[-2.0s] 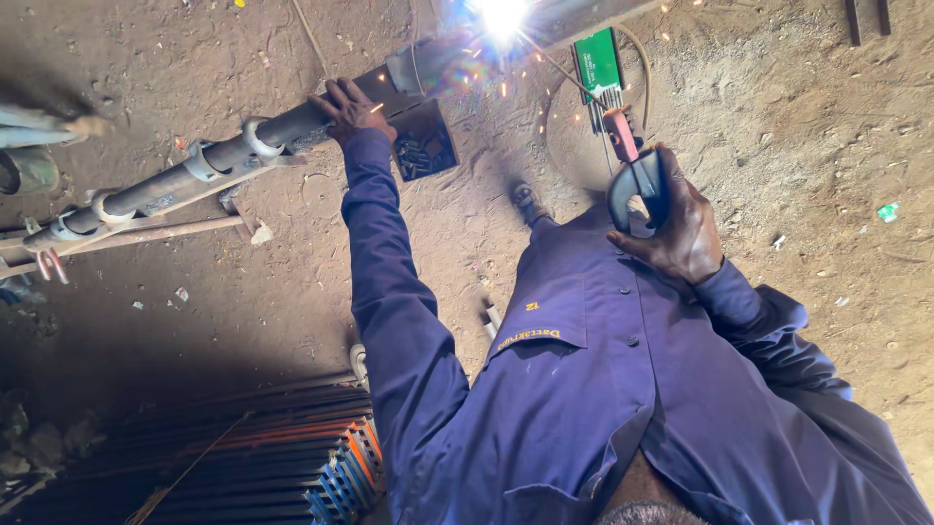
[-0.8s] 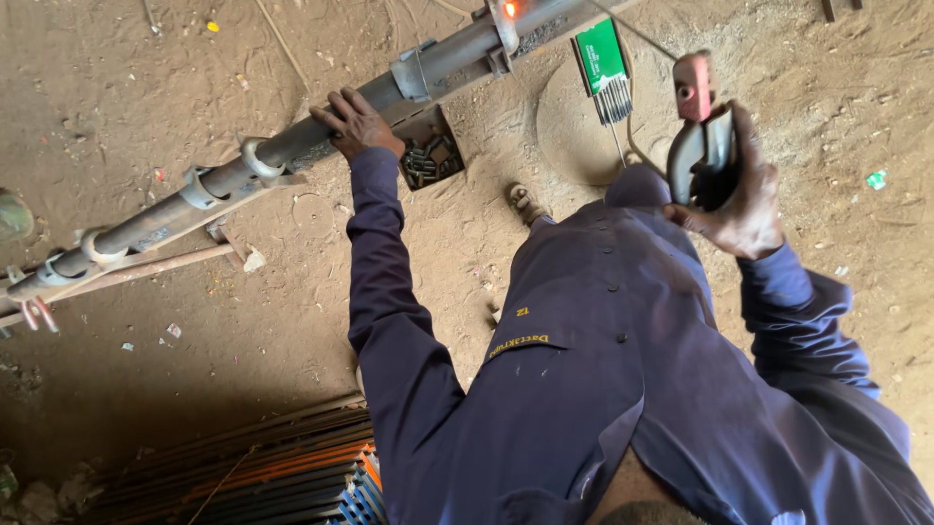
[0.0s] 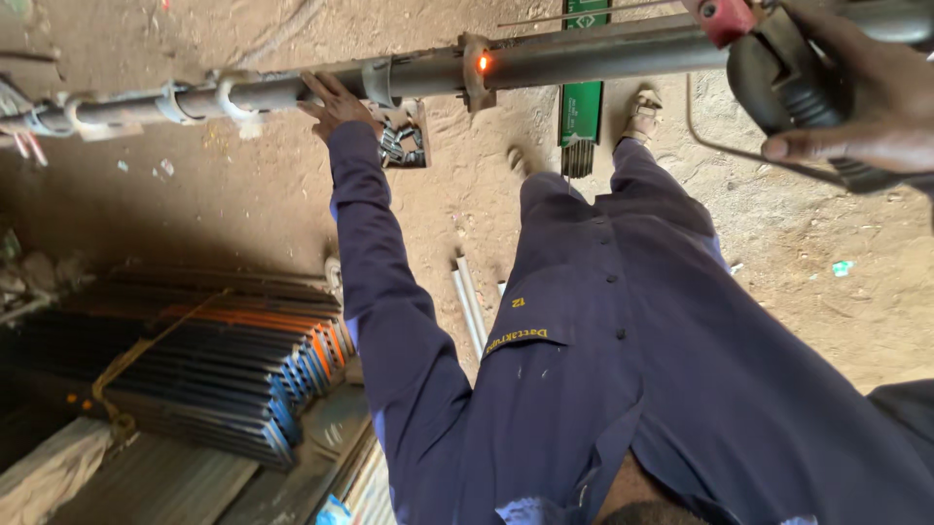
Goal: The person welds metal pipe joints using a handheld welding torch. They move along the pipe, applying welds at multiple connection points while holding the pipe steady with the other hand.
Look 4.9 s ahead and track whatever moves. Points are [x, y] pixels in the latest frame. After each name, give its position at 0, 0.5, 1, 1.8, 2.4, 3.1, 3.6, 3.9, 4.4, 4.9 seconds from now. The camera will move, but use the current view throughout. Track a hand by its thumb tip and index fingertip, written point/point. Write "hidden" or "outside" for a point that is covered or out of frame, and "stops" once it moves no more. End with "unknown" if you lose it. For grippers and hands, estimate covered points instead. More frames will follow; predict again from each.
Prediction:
black and red welding electrode holder with rod: [773, 73] [789, 28] [773, 25] [768, 15] [773, 18] [674, 192] [561, 251] [561, 248] [539, 246] [532, 245]
long steel pipe with cup collars: [347, 83] [350, 94] [348, 96] [349, 93] [351, 91] [357, 80] [317, 90] [293, 97] stops
left hand: [371, 119]/[313, 67] [375, 138]/[318, 91] [376, 141]/[318, 93] [371, 139]/[311, 90] [375, 136]/[319, 85] [375, 115]/[339, 56] unknown
right hand: [762, 161]/[780, 16] [778, 87]/[765, 3] [774, 76]/[760, 4] [763, 76]/outside [746, 89]/outside [621, 243]/[707, 170] [522, 291]/[597, 243] [519, 283]/[595, 241] [499, 280]/[573, 240] [497, 278]/[566, 238]

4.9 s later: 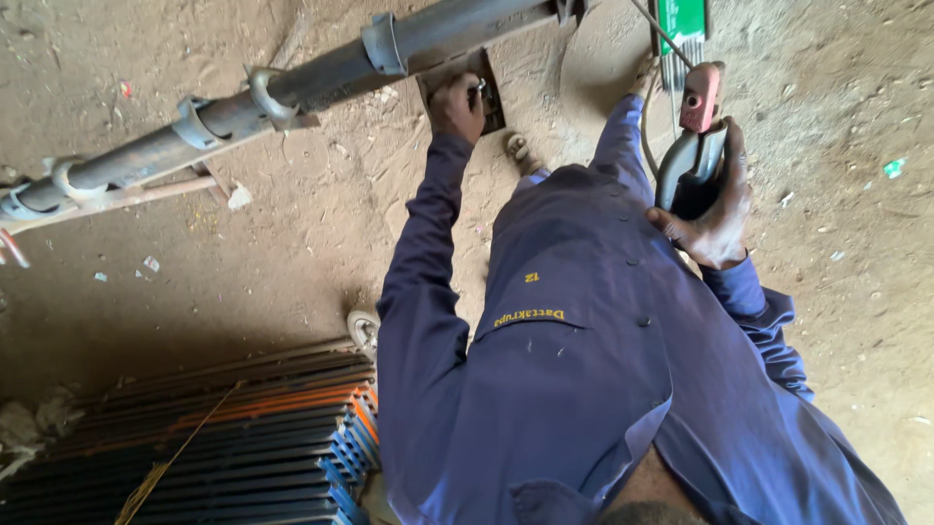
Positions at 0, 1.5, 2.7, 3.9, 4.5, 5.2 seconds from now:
black and red welding electrode holder with rod: [692, 155] [692, 146] [688, 118] [740, 65] [712, 110] [696, 105]
long steel pipe with cup collars: [343, 67] [343, 67] [350, 72] [358, 69] [358, 54] [363, 54]
small steel lug: [476, 90] outside hidden outside stops
left hand: [478, 88]/[473, 80] outside [383, 68]/[355, 47] [377, 33]/outside [364, 61]/[330, 31] [365, 64]/[330, 30]
right hand: [648, 214]/[740, 130] [652, 213]/[736, 118] [664, 192]/[724, 71] [704, 138]/[756, 30] [681, 185]/[758, 63] [672, 181]/[739, 56]

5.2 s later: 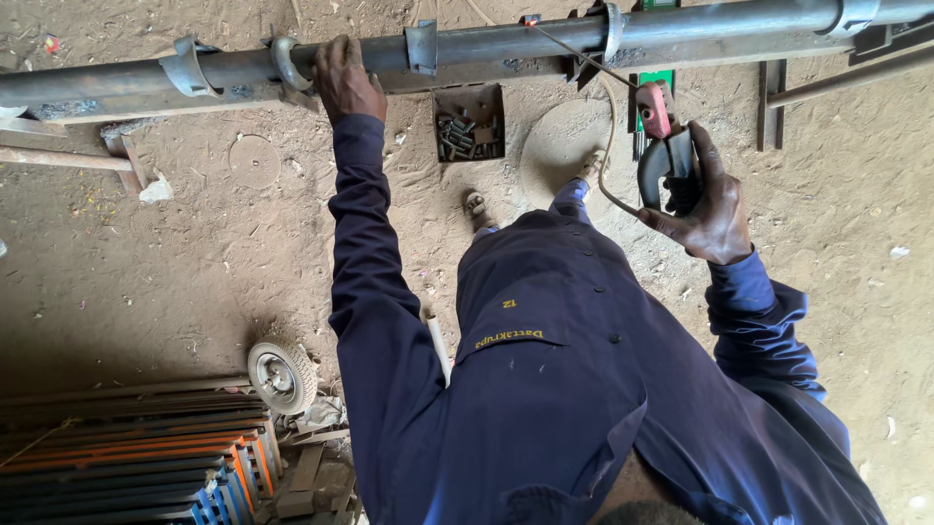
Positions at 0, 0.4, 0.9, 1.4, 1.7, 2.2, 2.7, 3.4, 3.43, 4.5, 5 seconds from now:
black and red welding electrode holder with rod: [667, 155] [678, 148] [680, 129] [678, 124] [678, 126] [681, 124] [679, 123] [691, 120] [694, 124] [659, 152] [658, 150]
left hand: [373, 71]/[349, 31] [377, 60]/[364, 32] [359, 31]/[347, 5] [366, 32]/outside [365, 33]/[346, 1] [365, 37]/[344, 5] [364, 36]/outside [366, 48]/[337, 5] [369, 55]/[340, 12] [375, 77]/[347, 30] [372, 82]/[348, 33]
right hand: [641, 215]/[703, 122] [648, 206]/[695, 117] [654, 177]/[697, 103] [652, 174]/[695, 106] [652, 173]/[690, 106] [655, 171]/[700, 97] [651, 171]/[696, 96] [670, 168]/[705, 88] [671, 171]/[706, 93] [635, 212]/[694, 123] [633, 206]/[693, 119]

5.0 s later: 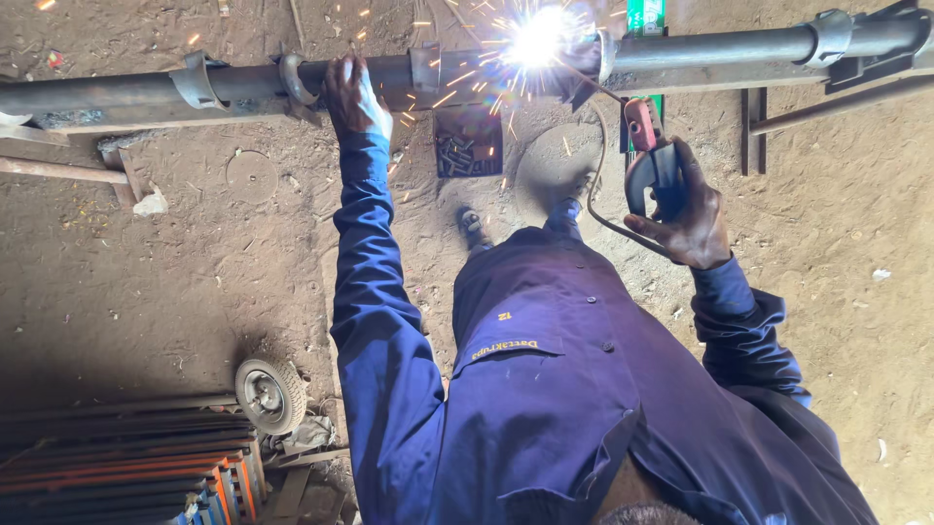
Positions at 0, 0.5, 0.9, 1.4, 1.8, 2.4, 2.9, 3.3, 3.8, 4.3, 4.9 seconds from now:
black and red welding electrode holder with rod: [652, 166] [651, 166] [664, 165] [686, 215] [662, 232] [549, 233] [441, 238] [398, 238] [388, 236] [386, 233] [380, 229]
long steel pipe with cup collars: [388, 71] [389, 71] [394, 68] [419, 69] [461, 68] [469, 72] [415, 82] [367, 82] [357, 79] [354, 78] [362, 80]
left hand: [377, 96]/[356, 50] [383, 94]/[359, 49] [392, 94]/[366, 44] [450, 86]/[443, 28] [490, 92]/[482, 30] [312, 97]/[295, 47] [311, 106]/[315, 56] [304, 99]/[303, 58] [302, 95]/[303, 53] stops
right hand: [628, 219]/[684, 139] [628, 217]/[685, 135] [636, 215]/[698, 138] [650, 260]/[713, 204] [626, 283]/[686, 215] [528, 276]/[570, 214] [413, 281]/[466, 223] [369, 280]/[424, 222] [358, 278]/[413, 219] [354, 276]/[411, 217] [350, 271]/[407, 212]

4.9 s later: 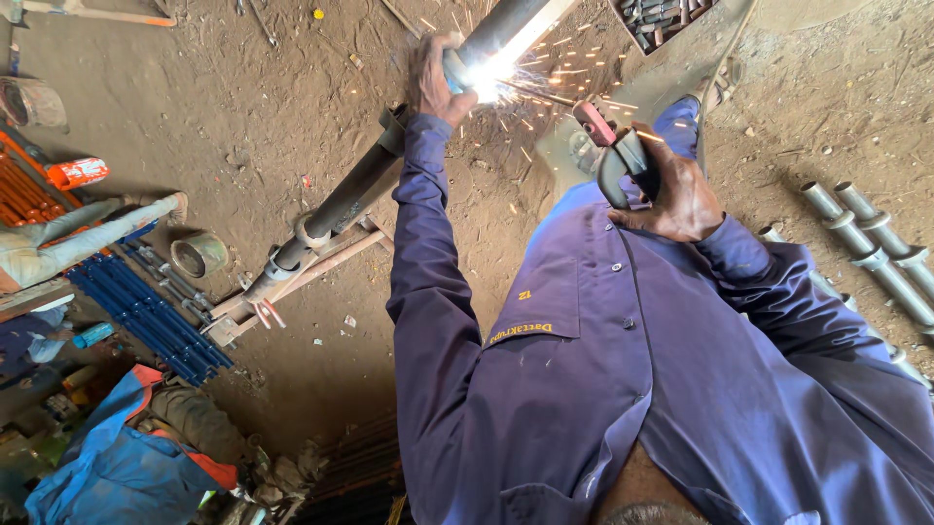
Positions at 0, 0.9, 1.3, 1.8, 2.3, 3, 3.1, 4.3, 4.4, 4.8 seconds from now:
black and red welding electrode holder with rod: [622, 157] [622, 153] [651, 147] [657, 152] [671, 138] outside outside outside outside outside
long steel pipe with cup collars: [511, 20] [524, 15] [513, 10] [507, 11] [538, 1] outside outside outside stops
left hand: [466, 83]/[452, 47] [479, 83]/[445, 41] [482, 80]/[446, 34] [472, 75]/[452, 40] [452, 83]/[429, 57] [436, 158]/[376, 126] [432, 159]/[374, 130] [420, 164]/[377, 143] stops
right hand: [614, 218]/[642, 121] [612, 217]/[640, 119] [637, 210]/[675, 109] [638, 216]/[680, 117] [651, 204]/[702, 98] [670, 46]/outside outside outside outside outside

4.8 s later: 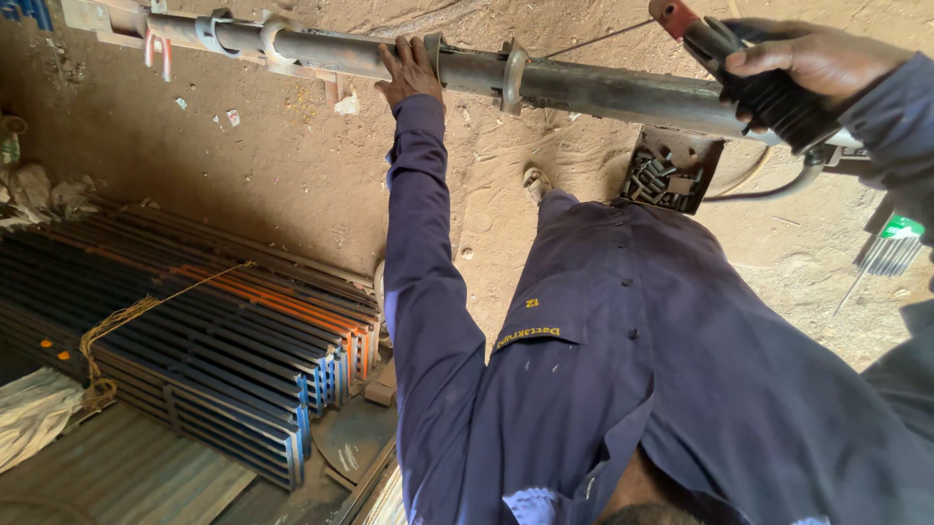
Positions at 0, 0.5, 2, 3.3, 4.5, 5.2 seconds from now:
black and red welding electrode holder with rod: [733, 61] [683, 80] [726, 66] [733, 51] [543, 242] [520, 233]
long steel pipe with cup collars: [708, 106] [650, 87] [714, 98] [728, 90] [657, 84] [618, 77]
left hand: [427, 86]/[411, 32] [433, 75]/[418, 26] [432, 67]/[420, 28] [432, 55]/[426, 16] [449, 50]/[442, 15] [446, 53]/[440, 11]
right hand: [727, 74]/[718, 36] [694, 152]/[684, 50] [723, 111]/[716, 26] [734, 102]/[717, 22] [502, 274]/[579, 239] [481, 264]/[556, 232]

